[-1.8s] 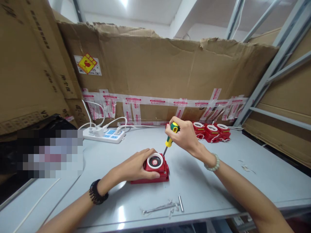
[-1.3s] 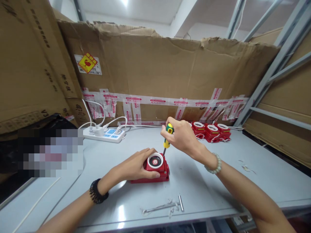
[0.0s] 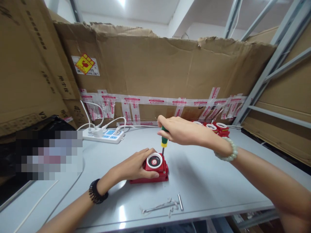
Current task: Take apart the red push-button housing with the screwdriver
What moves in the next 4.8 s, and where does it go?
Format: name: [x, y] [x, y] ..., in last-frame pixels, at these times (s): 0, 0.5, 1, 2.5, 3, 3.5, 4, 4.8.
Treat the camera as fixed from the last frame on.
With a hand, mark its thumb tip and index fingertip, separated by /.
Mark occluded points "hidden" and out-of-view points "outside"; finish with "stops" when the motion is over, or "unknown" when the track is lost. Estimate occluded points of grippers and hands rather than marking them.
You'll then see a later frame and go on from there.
right hand: [161, 132]/[162, 131] [160, 135]/[161, 133] [163, 134]/[161, 128] [161, 127]/[163, 122] [158, 128]/[163, 128] [161, 134]/[161, 128] [164, 131]/[162, 120] [163, 128]/[164, 123]

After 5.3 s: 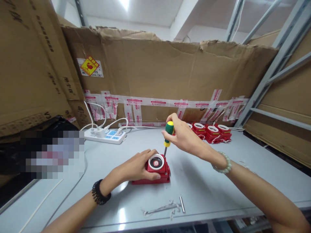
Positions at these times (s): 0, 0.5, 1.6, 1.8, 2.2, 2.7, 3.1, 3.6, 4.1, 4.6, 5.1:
green and yellow screwdriver: [168, 138] [168, 139] [168, 138] [168, 138] [168, 138] [168, 138] [179, 139] [175, 166] [183, 149] [175, 151] [167, 158]
small silver screw: hidden hidden hidden hidden hidden hidden [168, 160] [166, 173] [163, 186] [161, 200] [161, 200]
left hand: [160, 178]/[158, 162] [160, 178]/[158, 161] [160, 178]/[159, 161] [160, 178]/[159, 161] [160, 178]/[159, 162] [159, 178]/[159, 161] [160, 178]/[159, 162] [172, 205]/[163, 190] [169, 194]/[163, 187] [159, 180]/[166, 157] [159, 179]/[162, 165]
right hand: [165, 132]/[168, 125] [167, 133]/[167, 125] [165, 133]/[167, 126] [167, 134]/[166, 123] [166, 136]/[166, 124] [166, 133]/[167, 123] [176, 132]/[179, 121] [173, 158]/[174, 145] [180, 142]/[183, 130] [173, 144]/[174, 135] [160, 150]/[164, 148]

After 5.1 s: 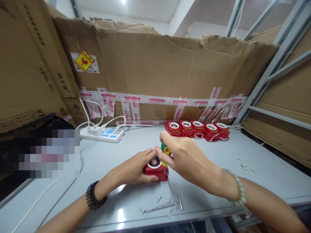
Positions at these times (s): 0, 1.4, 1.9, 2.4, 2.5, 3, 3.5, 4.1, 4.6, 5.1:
green and yellow screwdriver: [165, 157] [167, 155] [168, 155] [166, 159] [166, 158] [166, 158] [167, 154] [166, 155] [168, 151] [169, 150]
left hand: [157, 178]/[160, 164] [156, 180]/[164, 156] stops
right hand: [158, 149]/[162, 146] [168, 152]/[176, 152] [168, 153]/[161, 145] [161, 155]/[161, 152] [162, 155]/[163, 155] [160, 157]/[157, 152] [164, 149]/[163, 142] [161, 153]/[162, 146] [161, 143]/[162, 139] [165, 136]/[167, 134]

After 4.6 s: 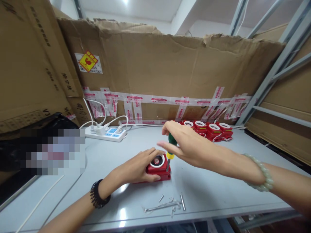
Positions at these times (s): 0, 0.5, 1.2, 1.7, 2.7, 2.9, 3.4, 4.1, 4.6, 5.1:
right hand: [165, 142]/[165, 139] [168, 136]/[170, 133] [173, 141]/[169, 128] [172, 142]/[172, 130] [169, 142]/[173, 138] [171, 140]/[174, 137] [170, 142]/[173, 138] [171, 139]/[175, 136] stops

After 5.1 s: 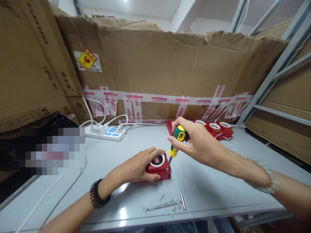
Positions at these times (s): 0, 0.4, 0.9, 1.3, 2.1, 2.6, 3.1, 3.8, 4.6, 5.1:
green and yellow screwdriver: [175, 147] [173, 149] [172, 150] [171, 150] [171, 149] [176, 147] [179, 162] [179, 168] [183, 170] [183, 171]
right hand: [171, 138]/[176, 135] [169, 140]/[174, 137] [166, 142]/[173, 138] [170, 148]/[171, 142] [171, 147]/[174, 140] [176, 139]/[175, 137] [173, 168]/[170, 166] [166, 174]/[167, 174] [170, 170]/[167, 172] [168, 171]/[166, 171]

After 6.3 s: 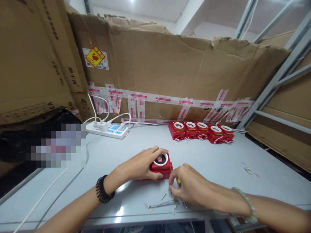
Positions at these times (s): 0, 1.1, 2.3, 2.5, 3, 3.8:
green and yellow screwdriver: [183, 183] [192, 150] [189, 150] [182, 159] [182, 153] [181, 152]
red push-button housing: [155, 168] [157, 159] [164, 163] stops
left hand: [161, 177]/[169, 154] [156, 164]/[162, 140] [167, 177]/[171, 149] stops
right hand: [174, 185]/[171, 185] [182, 137]/[186, 131] [185, 133]/[190, 144] [168, 149]/[175, 150] [172, 145]/[175, 141] [175, 142]/[184, 145]

